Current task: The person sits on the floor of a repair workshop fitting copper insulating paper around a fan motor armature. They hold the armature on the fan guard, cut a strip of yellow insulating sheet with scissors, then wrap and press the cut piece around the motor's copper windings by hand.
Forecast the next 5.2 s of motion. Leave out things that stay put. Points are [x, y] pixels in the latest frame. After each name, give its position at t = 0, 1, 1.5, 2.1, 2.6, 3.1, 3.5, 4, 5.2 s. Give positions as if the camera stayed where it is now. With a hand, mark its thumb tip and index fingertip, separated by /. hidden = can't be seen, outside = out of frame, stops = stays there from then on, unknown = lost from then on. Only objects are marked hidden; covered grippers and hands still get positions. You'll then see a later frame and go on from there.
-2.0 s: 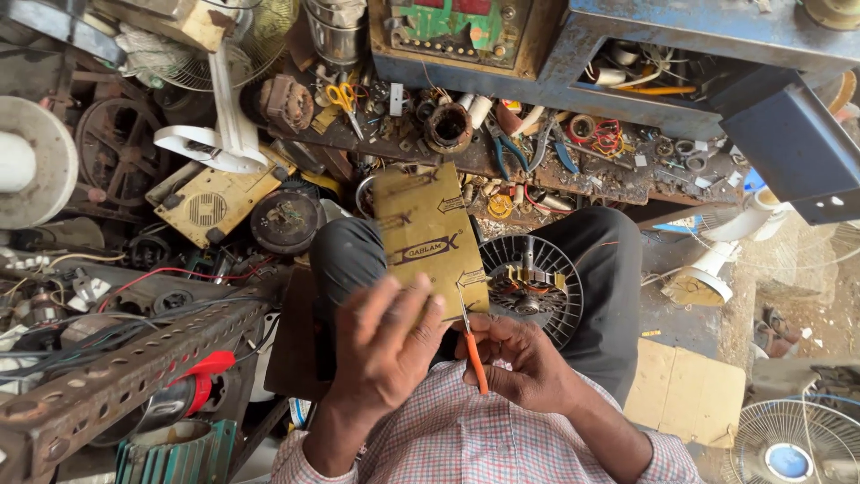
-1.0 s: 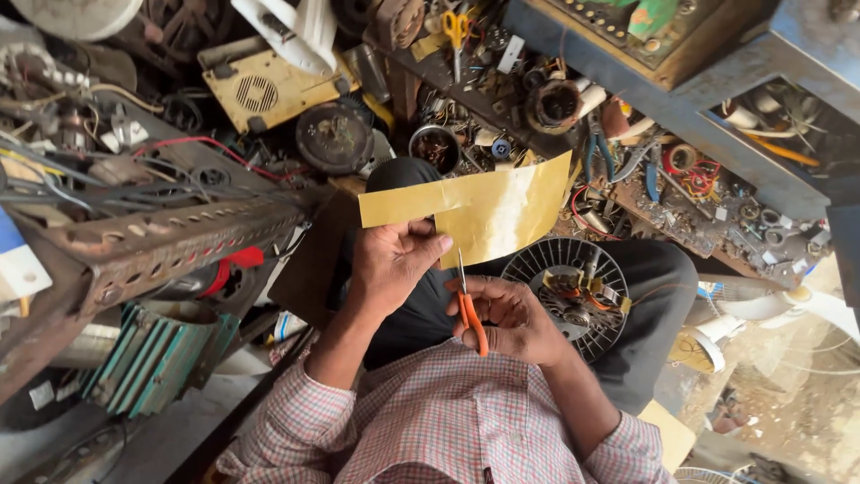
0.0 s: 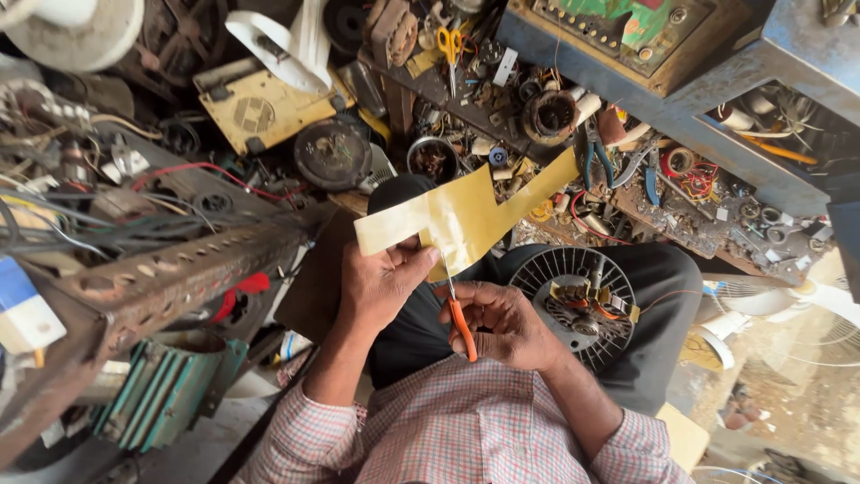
large yellow insulating sheet: [460, 218] [442, 232] [439, 229] [439, 232] [440, 231] [441, 231] [432, 229] [437, 241] [440, 241]
orange-handled scissors: [457, 315] [424, 306] [409, 299] [399, 286] [397, 283] [395, 291] [426, 314] [416, 306] [422, 306]
left hand: [433, 251]/[432, 231] [397, 247]/[397, 232] [387, 247]/[385, 233] [388, 240]/[384, 224] [389, 240]/[386, 226] [397, 233]/[393, 220] [384, 232]/[379, 219] [395, 242]/[394, 237] [399, 253]/[400, 251]
right hand: [456, 343]/[439, 293] [427, 326]/[407, 291] [412, 320]/[398, 292] [396, 305]/[382, 275] [388, 302]/[375, 272] [393, 319]/[377, 287] [422, 330]/[398, 303] [403, 316]/[386, 287] [416, 327]/[402, 289]

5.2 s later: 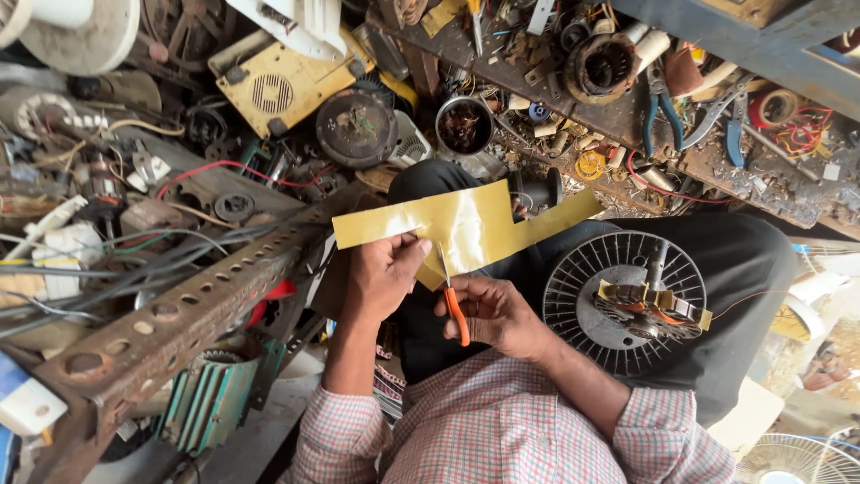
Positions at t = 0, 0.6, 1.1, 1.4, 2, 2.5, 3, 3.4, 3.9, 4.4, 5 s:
large yellow insulating sheet: [470, 226] [478, 227] [488, 230] [481, 225] [485, 227] [486, 229] [486, 228] [483, 219] [500, 233] [501, 216] [480, 261]
orange-handled scissors: [453, 301] [466, 307] [466, 308] [459, 306] [437, 283] [437, 288] [437, 288] [442, 263] [457, 224] [466, 226] [451, 346]
small yellow insulating strip: hidden hidden hidden hidden hidden hidden hidden [410, 270] [403, 270] [390, 300] [412, 250]
left hand: [426, 243]/[427, 240] [440, 248]/[442, 243] [447, 252]/[448, 241] [446, 250]/[448, 245] [427, 231]/[428, 227] [428, 231]/[430, 227] [426, 229]/[425, 216] [407, 235]/[409, 224] [396, 233]/[399, 233] [393, 261]/[397, 241] [430, 223]/[432, 228]
right hand: [447, 325]/[431, 282] [467, 330]/[450, 288] [472, 326]/[454, 282] [468, 325]/[451, 278] [436, 308]/[420, 264] [435, 311]/[419, 266] [433, 309]/[418, 265] [429, 278]/[413, 243] [405, 218]/[413, 172] [412, 197]/[415, 157] [399, 304]/[384, 281]

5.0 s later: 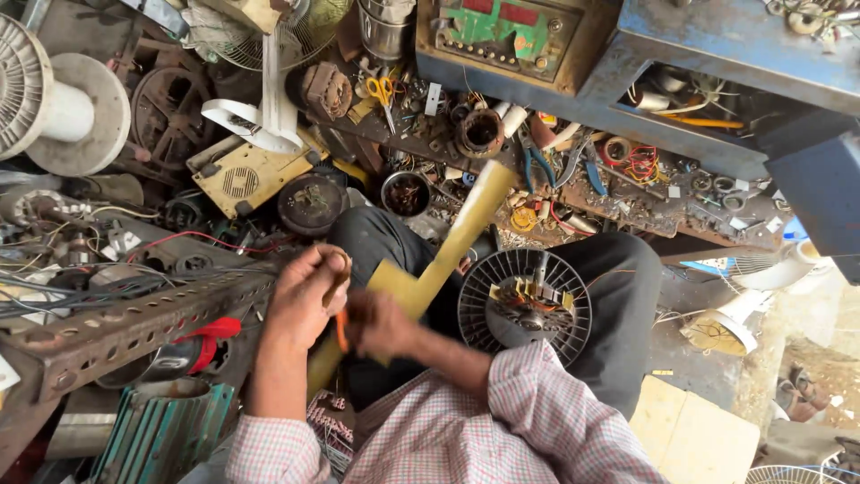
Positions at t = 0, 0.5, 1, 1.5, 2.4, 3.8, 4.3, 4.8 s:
large yellow insulating sheet: [406, 293] [373, 346] [384, 341] stops
orange-handled scissors: [341, 327] [395, 401] [560, 401] [578, 383] stops
small yellow insulating strip: [336, 280] [385, 276] [506, 362] [568, 400] [517, 341] [552, 346] [558, 333] [552, 326]
fan motor armature with copper windings: [535, 300] [535, 300] [535, 300] [535, 300] [538, 310] [541, 315] stops
left hand: [348, 256]/[353, 261] [385, 252]/[389, 254] [507, 344]/[511, 340] [555, 376]/[559, 368] [491, 333]/[495, 318] [539, 345]/[557, 325] [544, 332]/[560, 275] [535, 337]/[551, 278]
right hand: [332, 333]/[320, 315] [403, 411]/[381, 394] [572, 428]/[560, 410] [592, 377]/[537, 364] [555, 338]/[569, 310] [543, 366]/[555, 346] [540, 353]/[561, 325] [551, 344]/[550, 321]

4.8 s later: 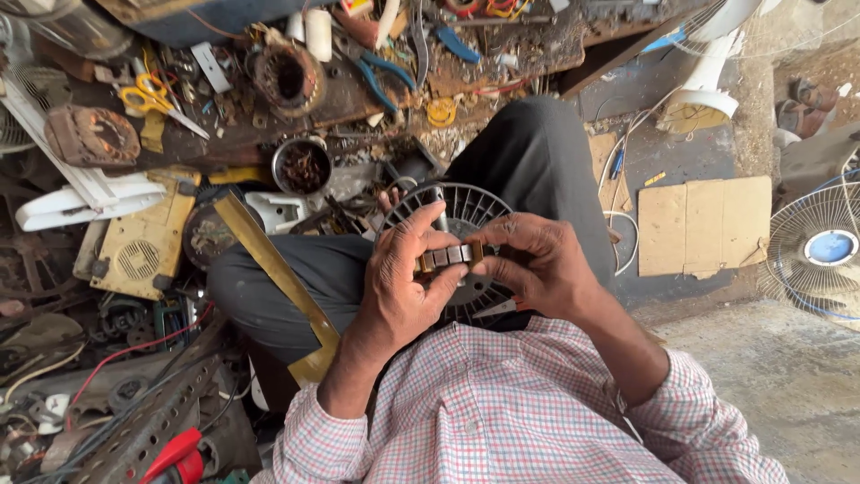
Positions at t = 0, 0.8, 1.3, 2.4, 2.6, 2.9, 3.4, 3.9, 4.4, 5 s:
fan motor armature with copper windings: [450, 255] [475, 266] [465, 270] [459, 251] [448, 252] [445, 257] [453, 258] [454, 257] [447, 256] [455, 252]
left hand: [463, 273]/[438, 209] [473, 257]/[459, 262] [473, 250]/[461, 259] [470, 269]/[490, 205] [445, 269]/[423, 211] [467, 264]/[431, 210] [475, 266]/[468, 235] [473, 269]/[465, 246] [473, 266]/[452, 232] [471, 268]/[466, 256]
right hand: [481, 273]/[471, 247] [462, 276]/[459, 250] [461, 277]/[459, 255] [464, 267]/[457, 237] [464, 270]/[457, 239] [467, 267]/[464, 232] [485, 268]/[483, 237] stops

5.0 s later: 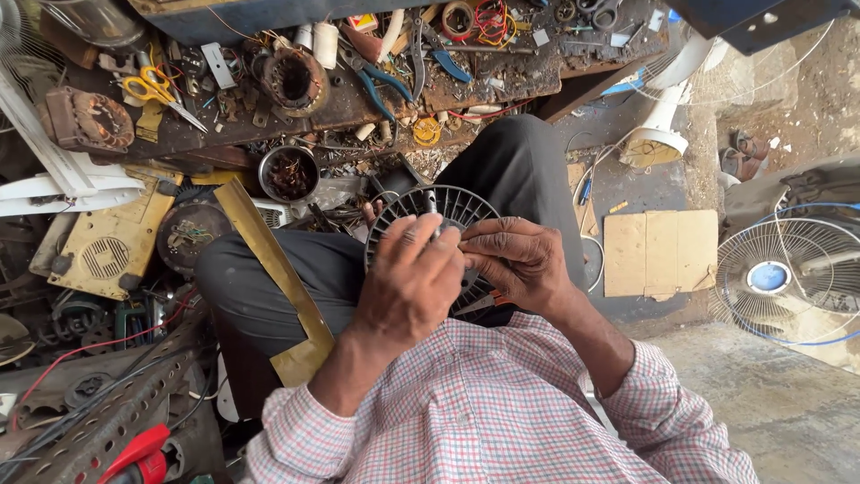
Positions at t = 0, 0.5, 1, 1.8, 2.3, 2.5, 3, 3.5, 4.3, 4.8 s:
small yellow insulating strip: hidden hidden hidden [453, 285] [449, 272] [447, 269] [436, 254] [435, 257] [437, 258] hidden
left hand: [459, 264]/[454, 253] [412, 271]/[390, 229] [457, 298]/[441, 263] [433, 292]/[425, 289] [443, 283]/[436, 272] [447, 284]/[433, 268] [441, 275]/[433, 263] [423, 260]/[406, 210] [435, 251]/[458, 240] [441, 258]/[433, 260]
right hand: [468, 262]/[466, 244] [474, 258]/[473, 236] [535, 262]/[501, 241] [485, 294]/[484, 276] [460, 284]/[461, 265] [458, 289]/[462, 261] [454, 271]/[469, 242] [441, 277]/[447, 209] [436, 282]/[441, 218] [435, 278]/[438, 217]

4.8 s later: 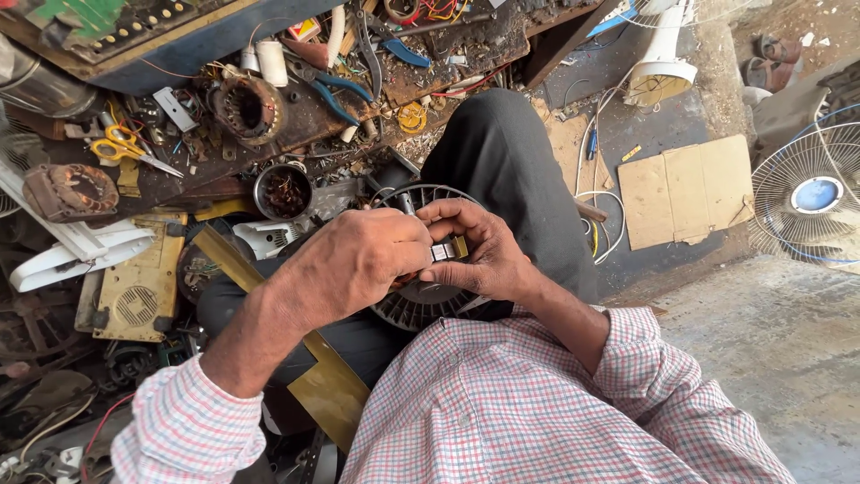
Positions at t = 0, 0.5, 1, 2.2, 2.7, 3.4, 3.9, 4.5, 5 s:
fan motor armature with copper windings: [435, 250] [438, 242] [407, 254] [423, 233] [420, 232] [419, 234] [428, 232] [431, 231] [429, 221]
left hand: [424, 259]/[416, 263] [426, 265]/[418, 273] [356, 250]/[352, 236] [430, 240]/[432, 220] [430, 242]/[427, 221] [425, 242]/[423, 230] [431, 247]/[429, 230] [441, 230]/[434, 216] [441, 220]/[433, 207]
right hand: [428, 277]/[420, 214] [435, 273]/[426, 219] [435, 278]/[428, 256] [438, 260]/[431, 237] [434, 260]/[431, 233] [433, 259]/[434, 238] [451, 253]/[455, 238] [451, 238]/[448, 225] [440, 216]/[440, 199]

